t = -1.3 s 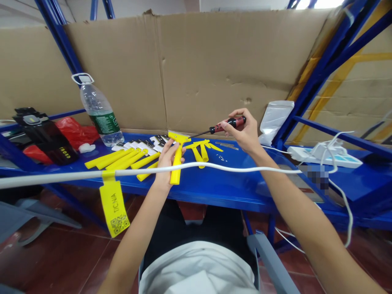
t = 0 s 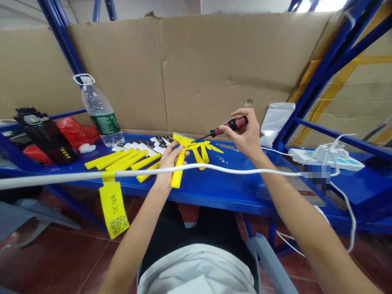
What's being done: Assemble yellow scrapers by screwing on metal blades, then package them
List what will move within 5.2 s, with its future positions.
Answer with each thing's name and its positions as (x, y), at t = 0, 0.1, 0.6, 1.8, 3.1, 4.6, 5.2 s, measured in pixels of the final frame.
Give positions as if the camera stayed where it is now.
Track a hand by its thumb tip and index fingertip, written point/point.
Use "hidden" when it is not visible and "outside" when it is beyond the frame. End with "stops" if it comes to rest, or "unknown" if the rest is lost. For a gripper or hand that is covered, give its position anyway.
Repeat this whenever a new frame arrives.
yellow scraper: (180, 158) (181, 159) (187, 166) (186, 167) stops
red and black screwdriver: (224, 128) (225, 129) (249, 147) (243, 148) (240, 148) stops
left hand: (184, 145)/(179, 139) (186, 146)/(181, 140) (196, 153)/(190, 148) (194, 154)/(188, 148) stops
right hand: (218, 128)/(233, 117) (218, 129)/(233, 116) (242, 153)/(258, 138) (234, 150)/(248, 139) stops

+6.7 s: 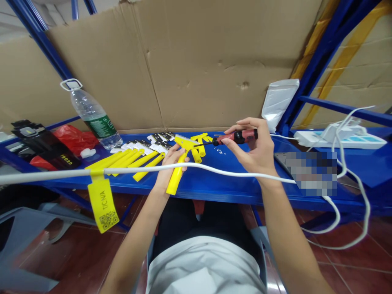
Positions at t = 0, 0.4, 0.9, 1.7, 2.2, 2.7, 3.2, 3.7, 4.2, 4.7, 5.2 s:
right hand: (222, 142)/(237, 125) (221, 147)/(235, 122) (221, 146)/(234, 123) (221, 149)/(235, 122) (219, 146)/(234, 125) (219, 148)/(234, 124) (220, 149)/(234, 124) (221, 148)/(235, 125) (220, 151)/(236, 128) (221, 141)/(243, 128) (221, 147)/(237, 129)

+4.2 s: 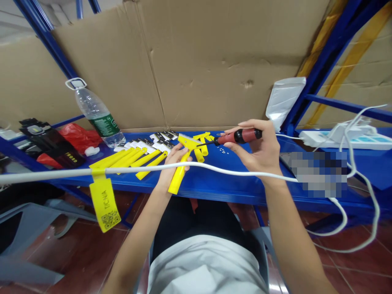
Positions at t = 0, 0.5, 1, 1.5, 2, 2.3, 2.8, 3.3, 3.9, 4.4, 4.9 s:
red and black screwdriver: (231, 138) (236, 136) (233, 138) (239, 135) (263, 127) (255, 129) (243, 136) (241, 136) stops
left hand: (188, 148)/(182, 144) (188, 148)/(183, 143) (189, 148)/(184, 143) (189, 148)/(185, 141) (190, 148)/(186, 143) (191, 149)/(187, 143) (194, 150)/(190, 145) (195, 150)/(190, 144) (195, 152)/(191, 146) stops
right hand: (223, 150)/(240, 127) (225, 140)/(247, 126) (224, 146)/(241, 128) (229, 142)/(252, 125) (260, 125)/(285, 120) (244, 133)/(274, 123) (230, 142)/(261, 127) (228, 142)/(258, 129) (226, 144)/(254, 129) (225, 147)/(251, 129) (227, 148)/(252, 129)

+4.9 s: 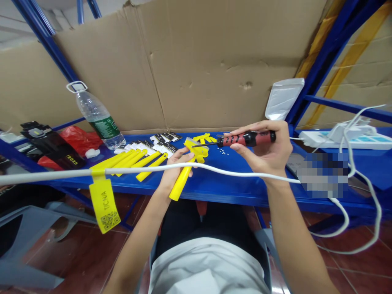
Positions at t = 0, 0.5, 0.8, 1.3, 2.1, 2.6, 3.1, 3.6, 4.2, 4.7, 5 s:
red and black screwdriver: (239, 140) (236, 140) (238, 139) (238, 141) (233, 140) (233, 140) (230, 142) (233, 141) (231, 140) (234, 140) (237, 140)
right hand: (227, 150)/(252, 130) (226, 152)/(247, 132) (227, 151)/(252, 126) (225, 151)/(250, 129) (224, 151)/(242, 128) (224, 152)/(244, 127) (221, 151)/(239, 131) (222, 153)/(243, 125) (225, 153)/(242, 126) (226, 152)/(245, 127) (228, 152)/(248, 127)

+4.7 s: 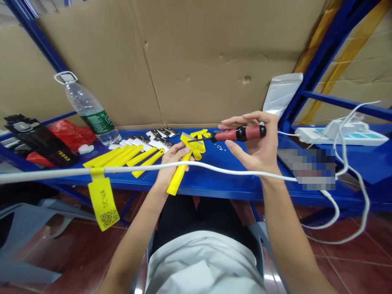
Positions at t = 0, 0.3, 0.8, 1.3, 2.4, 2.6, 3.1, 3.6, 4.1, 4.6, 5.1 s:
right hand: (224, 147)/(243, 121) (225, 147)/(246, 122) (224, 149)/(244, 118) (224, 148)/(245, 114) (219, 148)/(238, 121) (220, 146)/(240, 120) (222, 146)/(242, 123) (222, 145)/(241, 124) (221, 148)/(238, 128) (218, 149)/(235, 130) (217, 148)/(233, 128)

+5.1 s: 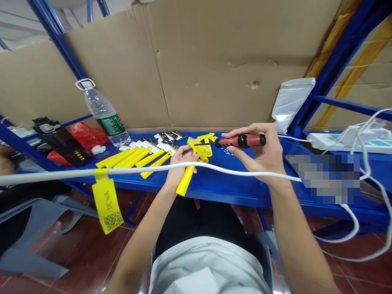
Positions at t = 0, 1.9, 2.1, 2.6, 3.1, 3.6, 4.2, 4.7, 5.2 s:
yellow scraper: (190, 166) (192, 167) (192, 167) (192, 167) (191, 167) (191, 165) (175, 154) (170, 150) (182, 154)
red and black screwdriver: (235, 141) (239, 144) (241, 143) (243, 141) (237, 141) (241, 140) (269, 126) (253, 143) (245, 152)
left hand: (201, 155)/(193, 148) (203, 155)/(194, 149) (204, 156)/(194, 150) (206, 157)/(193, 150) (203, 155)/(191, 149) (205, 157)/(191, 149) (185, 146)/(173, 134) (175, 143)/(167, 132) (188, 143)/(181, 138)
right hand: (225, 152)/(242, 133) (226, 150)/(243, 135) (229, 148)/(249, 134) (231, 142)/(253, 131) (228, 146)/(242, 135) (231, 144)/(246, 134) (260, 133)/(273, 122) (252, 147)/(247, 144) (247, 160)/(240, 157)

